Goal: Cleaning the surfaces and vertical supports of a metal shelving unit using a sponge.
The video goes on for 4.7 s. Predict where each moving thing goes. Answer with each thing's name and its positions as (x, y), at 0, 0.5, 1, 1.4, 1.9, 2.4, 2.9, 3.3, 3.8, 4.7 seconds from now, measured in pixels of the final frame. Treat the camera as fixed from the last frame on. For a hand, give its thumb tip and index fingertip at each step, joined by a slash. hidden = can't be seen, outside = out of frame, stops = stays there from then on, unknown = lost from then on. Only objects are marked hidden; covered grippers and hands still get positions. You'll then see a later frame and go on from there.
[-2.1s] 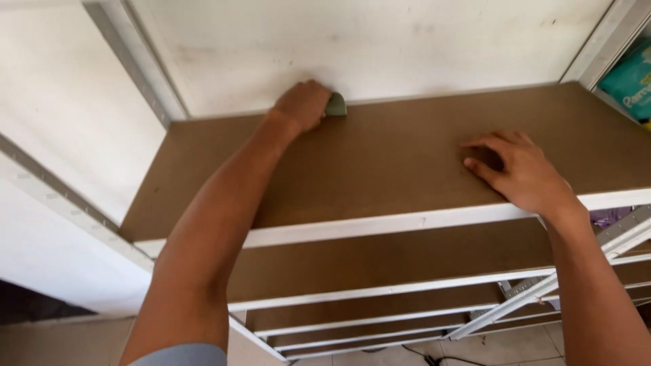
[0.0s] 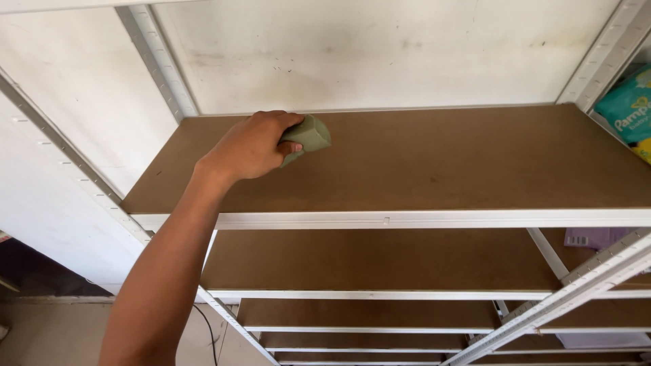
green sponge: (308, 135) (333, 104) (347, 141) (346, 203) (351, 198) (371, 104) (381, 146) (382, 200) (382, 182) (383, 106)
left hand: (295, 144)/(298, 126) (318, 114)/(325, 92) (327, 148)/(336, 141) (315, 199)/(336, 189) (313, 204)/(334, 192) (355, 102)/(356, 105) (361, 147)/(372, 138) (352, 200)/(368, 195) (349, 189)/(367, 179) (365, 105)/(366, 104)

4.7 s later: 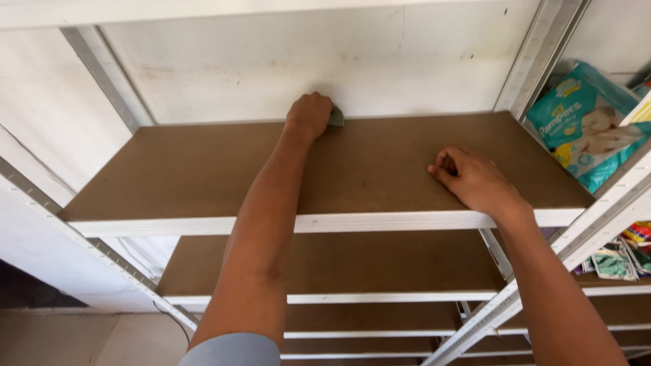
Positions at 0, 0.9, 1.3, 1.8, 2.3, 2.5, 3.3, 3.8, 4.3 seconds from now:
green sponge: (336, 117) (345, 171) (339, 214) (336, 212) (358, 111) (360, 117) (369, 189) (384, 159) (360, 218)
left hand: (318, 115)/(319, 114) (323, 181)/(330, 163) (306, 222)/(327, 204) (314, 215)/(322, 203) (338, 109)/(340, 104) (342, 117)/(342, 113) (344, 189)/(350, 185) (358, 170)/(371, 153) (331, 219)/(346, 203)
right hand: (435, 174)/(439, 170) (435, 170)/(441, 168) (435, 171)/(440, 168) (448, 177)/(449, 164) stops

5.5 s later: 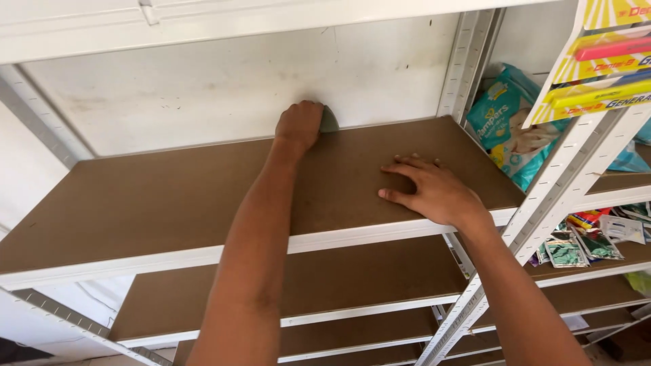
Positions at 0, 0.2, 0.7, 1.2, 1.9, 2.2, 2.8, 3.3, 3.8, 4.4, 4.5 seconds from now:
green sponge: (328, 120) (331, 132) (333, 129) (346, 204) (336, 234) (318, 199) (341, 146) (363, 134) (363, 142) (387, 215) (390, 222)
left hand: (309, 126)/(312, 119) (317, 139)/(318, 132) (317, 135)/(326, 125) (320, 211)/(333, 194) (300, 252)/(324, 227) (293, 227)/(307, 196) (321, 163)/(331, 134) (343, 139)/(344, 138) (350, 148)/(348, 140) (361, 220)/(373, 210) (361, 226)/(373, 218)
right hand: (380, 194)/(385, 172) (379, 192)/(385, 171) (381, 190)/(385, 170) (382, 185)/(384, 167) (382, 183)/(382, 167) (384, 187)/(386, 170) (433, 184)/(431, 171) stops

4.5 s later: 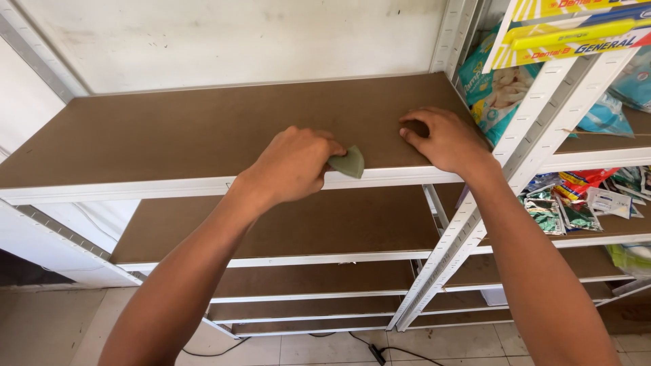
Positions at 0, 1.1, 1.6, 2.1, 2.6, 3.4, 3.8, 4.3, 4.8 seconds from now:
green sponge: (348, 163) (342, 183) (371, 70) (375, 83) (375, 139) (379, 152) (378, 68) (386, 65) (395, 125)
left hand: (319, 164)/(332, 159) (313, 177)/(332, 171) (356, 70)/(360, 62) (360, 85)/(356, 81) (355, 143)/(362, 132) (347, 162)/(364, 145) (360, 81)/(368, 64) (370, 76)/(367, 70) (373, 129)/(375, 123)
right hand: (404, 135)/(404, 120) (403, 136)/(403, 122) (409, 134)/(409, 121) (408, 135)/(409, 125) (408, 135)/(408, 124) (411, 132)/(411, 121) (410, 129)/(414, 123) (415, 122)/(418, 117) (417, 120)/(423, 101)

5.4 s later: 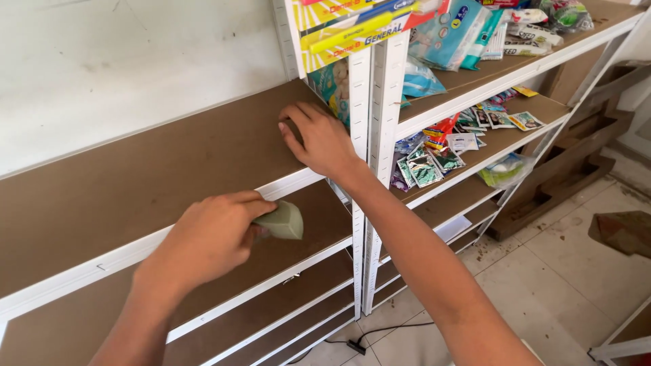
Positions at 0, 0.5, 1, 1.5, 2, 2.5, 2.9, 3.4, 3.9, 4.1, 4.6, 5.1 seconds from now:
green sponge: (282, 221) (243, 74) (253, 103) (265, 112) (278, 179) (267, 158) (254, 116) (271, 81) (295, 94) (306, 100) (337, 117) (328, 114)
left hand: (250, 224)/(262, 216) (232, 93)/(232, 61) (245, 95)/(245, 86) (255, 119)/(256, 108) (251, 184)/(264, 180) (238, 179)/(252, 155) (240, 134)/(237, 108) (256, 92)/(254, 90) (283, 73)/(279, 73) (306, 87)/(300, 72) (318, 126)/(327, 116) (312, 119)/(327, 108)
right hand: (286, 130)/(284, 115) (326, 160)/(330, 127) (324, 176)/(336, 144) (319, 176)/(336, 145) (317, 176)/(334, 144) (321, 172)/(336, 143) (328, 170)/(335, 145) (327, 177)/(334, 150) (325, 179)/(334, 151) (326, 180)/(335, 151) (327, 175)/(338, 149) (326, 174)/(351, 151)

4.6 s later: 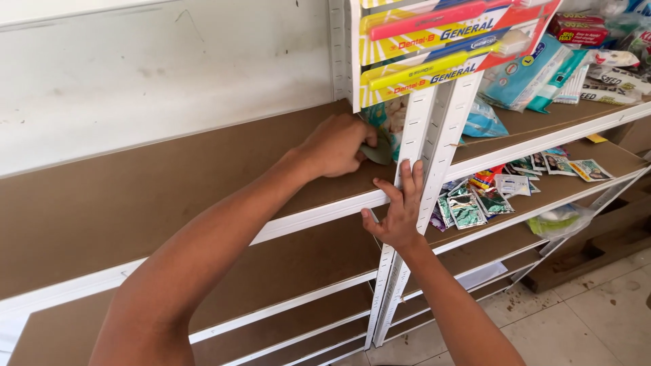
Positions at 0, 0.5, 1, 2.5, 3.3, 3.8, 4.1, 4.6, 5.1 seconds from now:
green sponge: (378, 149) (371, 147) (334, 216) (378, 150) (236, 228) outside (265, 181) (316, 157) outside
left hand: (357, 156)/(368, 147) (353, 150)/(370, 140) (306, 197)/(336, 200) (355, 152)/(379, 142) (212, 226)/(241, 216) outside (251, 202)/(241, 171) (303, 171)/(305, 164) outside
right hand: (360, 207)/(375, 181) (359, 206)/(388, 186) (357, 206)/(381, 186) (354, 207)/(390, 188) (357, 202)/(383, 179) (345, 197)/(371, 173) (339, 205)/(364, 181) (354, 192)/(376, 171) unknown

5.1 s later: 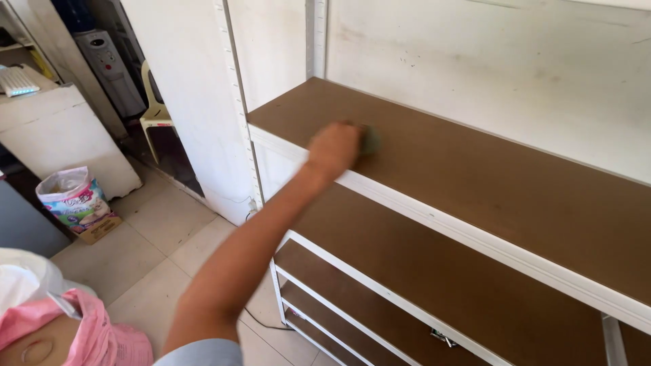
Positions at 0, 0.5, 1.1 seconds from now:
green sponge: (368, 141) (505, 198) outside
left hand: (350, 140)/(357, 140) (308, 84)/(294, 81) outside

